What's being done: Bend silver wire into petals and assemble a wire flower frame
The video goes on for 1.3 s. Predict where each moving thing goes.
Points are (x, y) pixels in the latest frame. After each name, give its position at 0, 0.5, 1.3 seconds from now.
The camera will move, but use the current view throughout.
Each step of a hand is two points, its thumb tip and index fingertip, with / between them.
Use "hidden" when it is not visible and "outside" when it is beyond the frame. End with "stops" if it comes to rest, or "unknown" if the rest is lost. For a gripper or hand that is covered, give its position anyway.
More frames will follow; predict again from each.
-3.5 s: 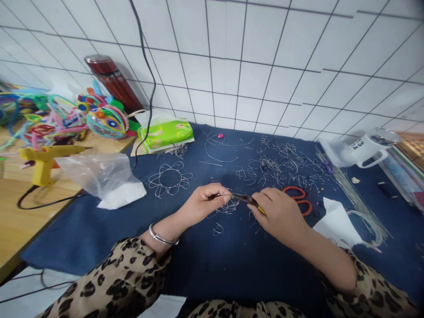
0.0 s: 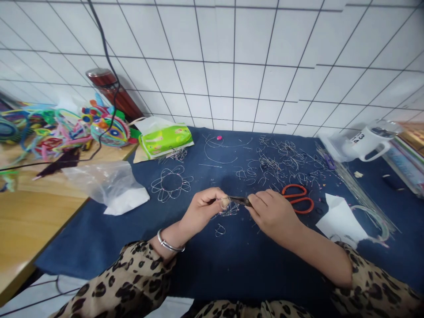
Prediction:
right hand: (250, 207)/(249, 199) (249, 211)/(251, 214) (255, 205)/(252, 195)

